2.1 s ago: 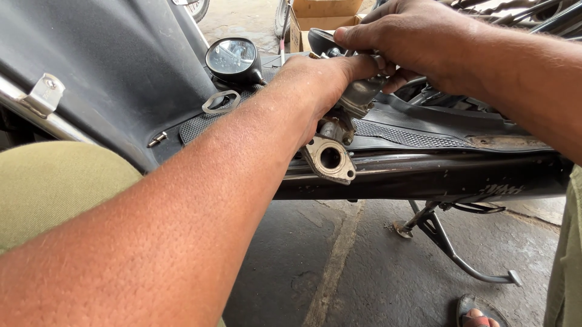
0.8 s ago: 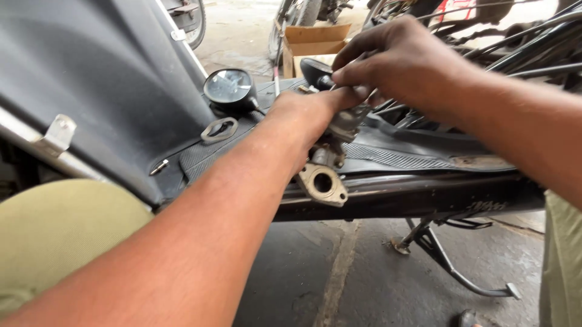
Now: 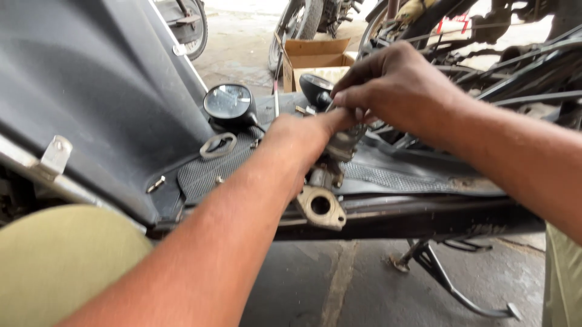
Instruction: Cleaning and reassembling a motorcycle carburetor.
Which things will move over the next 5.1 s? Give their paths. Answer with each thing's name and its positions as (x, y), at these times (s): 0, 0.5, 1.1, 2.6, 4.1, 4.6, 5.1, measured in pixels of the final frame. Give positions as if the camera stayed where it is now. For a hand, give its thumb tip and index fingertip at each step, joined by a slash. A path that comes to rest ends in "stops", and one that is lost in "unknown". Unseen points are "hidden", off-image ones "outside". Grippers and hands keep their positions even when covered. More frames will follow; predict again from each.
metal carburetor with intake flange: (331, 163) (328, 164) (331, 168) (339, 172) (332, 159) (331, 179) (321, 166)
left hand: (359, 115)/(338, 135) (351, 112)/(338, 133) (367, 127)/(328, 139) (376, 136)/(328, 145) (364, 115)/(349, 136) (366, 130)/(350, 148) (359, 121)/(346, 137)
right hand: (340, 97)/(337, 98) (323, 89)/(339, 102) (333, 105)/(349, 112) (343, 112)/(369, 117) unknown

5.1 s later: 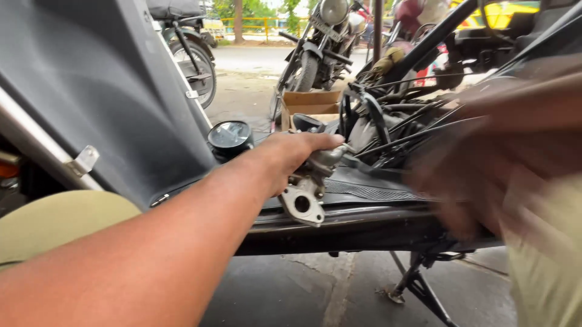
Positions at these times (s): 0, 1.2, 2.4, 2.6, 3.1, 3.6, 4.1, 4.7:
left hand: (340, 139)/(331, 153) (342, 136)/(331, 149) (328, 128)/(324, 148) (329, 130)/(324, 149) (327, 126)/(326, 146) (329, 128)/(334, 146) stops
right hand: (496, 113)/(503, 127) (324, 128)/(317, 123) (337, 144)/(338, 140) (332, 143)/(335, 136) (328, 140)/(334, 138) (324, 134)/(341, 143) stops

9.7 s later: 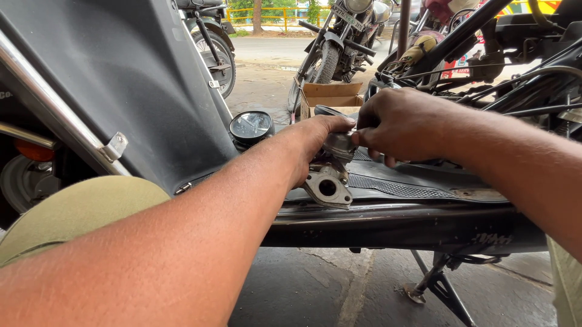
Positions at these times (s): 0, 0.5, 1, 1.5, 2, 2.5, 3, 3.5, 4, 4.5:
right hand: (348, 138)/(364, 146) (350, 148)/(362, 153) (347, 141)/(370, 150) (359, 144)/(367, 146) (371, 143)/(364, 145) (370, 144)/(367, 147) (373, 143)/(363, 142) (359, 139)/(367, 150) (352, 139)/(357, 147) (348, 134)/(372, 144)

